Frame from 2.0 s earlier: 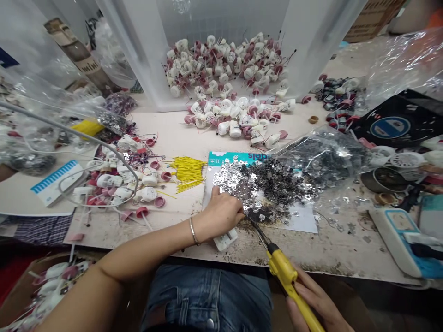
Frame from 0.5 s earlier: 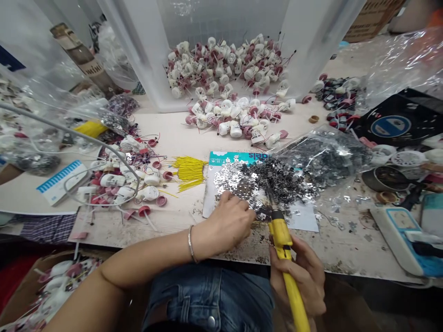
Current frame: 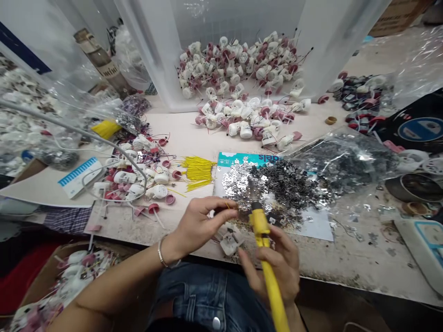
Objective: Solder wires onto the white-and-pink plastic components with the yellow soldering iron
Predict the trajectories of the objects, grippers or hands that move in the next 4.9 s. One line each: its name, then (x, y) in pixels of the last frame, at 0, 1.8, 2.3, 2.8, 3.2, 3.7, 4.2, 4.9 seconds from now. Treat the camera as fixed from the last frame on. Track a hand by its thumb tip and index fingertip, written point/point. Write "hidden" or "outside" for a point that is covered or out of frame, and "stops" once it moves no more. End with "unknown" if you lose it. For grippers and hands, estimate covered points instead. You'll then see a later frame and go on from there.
yellow soldering iron: (262, 231) hidden hidden hidden (247, 232) (245, 222) (293, 234) (326, 233)
white-and-pink plastic component: (230, 240) (234, 231) (237, 232) (236, 231) (224, 246) (97, 270) hidden hidden
white-and-pink plastic component: (286, 141) (286, 141) (286, 141) (286, 141) (286, 141) (286, 141) (286, 141) (284, 164)
left hand: (237, 210)/(241, 209) (222, 243)/(225, 247) (226, 242)/(228, 245) (226, 242)/(228, 246) (224, 262)/(228, 231) (113, 271)/(119, 261) (262, 137)/(266, 144) (276, 163)/(278, 163)

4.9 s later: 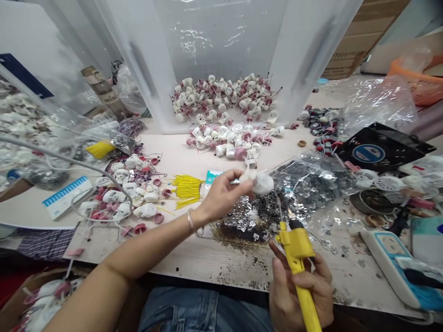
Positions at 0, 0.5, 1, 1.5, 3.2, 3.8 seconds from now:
yellow soldering iron: (296, 247) (237, 241) (248, 241) (231, 249) hidden (237, 249)
white-and-pink plastic component: (260, 184) (224, 255) (228, 252) (225, 264) (230, 249) (221, 259)
left hand: (252, 184)/(254, 183) (202, 263)/(206, 270) (187, 271)/(188, 273) (217, 264)/(220, 266) (223, 259)/(222, 258) (217, 235)/(219, 236)
right hand: (273, 259)/(288, 283) (234, 257)/(232, 266) (240, 258)/(242, 269) (223, 270)/(228, 284) unknown

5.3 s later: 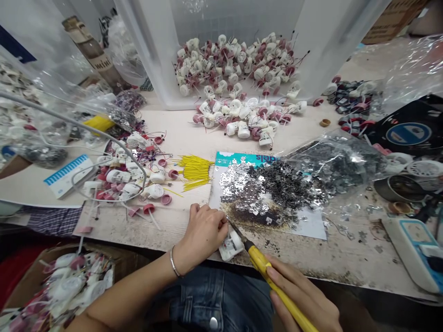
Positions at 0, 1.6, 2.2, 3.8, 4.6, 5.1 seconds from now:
yellow soldering iron: (262, 263) (265, 264) (257, 232) (285, 271) (295, 278) (281, 232)
white-and-pink plastic component: (231, 245) (232, 244) (235, 246) (237, 245) (236, 247) (241, 240)
left hand: (224, 223)/(223, 229) (228, 220)/(227, 226) (230, 220)/(228, 225) (248, 216)/(243, 226) (248, 217)/(246, 225) (274, 240)/(276, 242)
right hand: (277, 290)/(267, 271) (281, 291)/(272, 274) (251, 244)/(254, 254) (292, 295)/(291, 282) (298, 303)/(308, 294) (269, 247)/(277, 268)

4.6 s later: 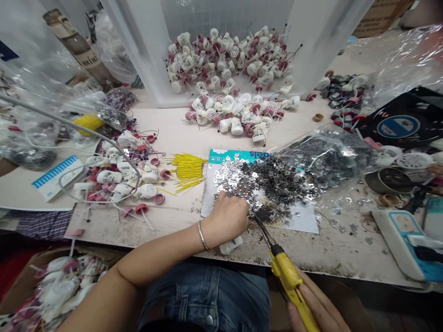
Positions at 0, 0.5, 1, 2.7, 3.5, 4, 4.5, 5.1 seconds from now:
yellow soldering iron: (287, 273) (274, 228) (263, 216) hidden hidden (238, 221) (232, 219) (274, 223)
white-and-pink plastic component: (230, 244) (235, 237) (240, 229) (228, 225) (230, 228) (225, 230) hidden hidden
left hand: (242, 214)/(240, 222) (266, 237)/(268, 239) (213, 243)/(224, 242) (218, 232)/(220, 237) (219, 235)/(219, 242) (224, 242)/(219, 231) unknown
right hand: (290, 297)/(299, 288) (262, 243)/(269, 264) (249, 228)/(257, 239) unknown

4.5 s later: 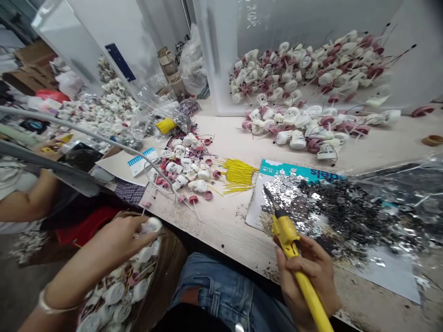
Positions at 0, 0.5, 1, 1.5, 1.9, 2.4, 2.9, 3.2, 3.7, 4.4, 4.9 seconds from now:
yellow soldering iron: (287, 235) (349, 259) (368, 278) (385, 265) (326, 243) (364, 260) (442, 304) (424, 283) (377, 274) (325, 241) (326, 254)
white-and-pink plastic component: (329, 151) (329, 151) (336, 140) (318, 253) (292, 287) hidden hidden hidden hidden hidden hidden
white-and-pink plastic component: hidden hidden hidden (317, 134) (317, 134) (317, 134) (317, 134) (317, 134) (318, 131) (290, 247) (287, 249)
right hand: (278, 251)/(285, 268) (327, 271)/(335, 295) (340, 287)/(349, 314) (334, 272)/(366, 312) (305, 257)/(321, 283) (336, 261)/(347, 291) (387, 297)/outside (385, 285)/(406, 325) (355, 285)/(367, 319) (300, 258)/(323, 274) (310, 271)/(321, 290)

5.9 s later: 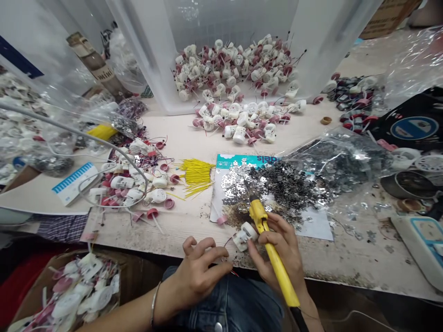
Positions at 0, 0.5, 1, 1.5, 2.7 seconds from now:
yellow soldering iron: (260, 218) (273, 222) (224, 226) (221, 220) (238, 233)
white-and-pink plastic component: (244, 237) (254, 248) (234, 239) (235, 236) (240, 252)
left hand: (219, 263)/(231, 268) (204, 242)/(208, 246) (208, 234)/(213, 237) (206, 228)/(209, 229) (205, 218)/(207, 221)
right hand: (254, 239)/(258, 243) (266, 246)/(281, 251) (227, 252)/(219, 251) (225, 246)/(214, 235) (238, 257)/(243, 266)

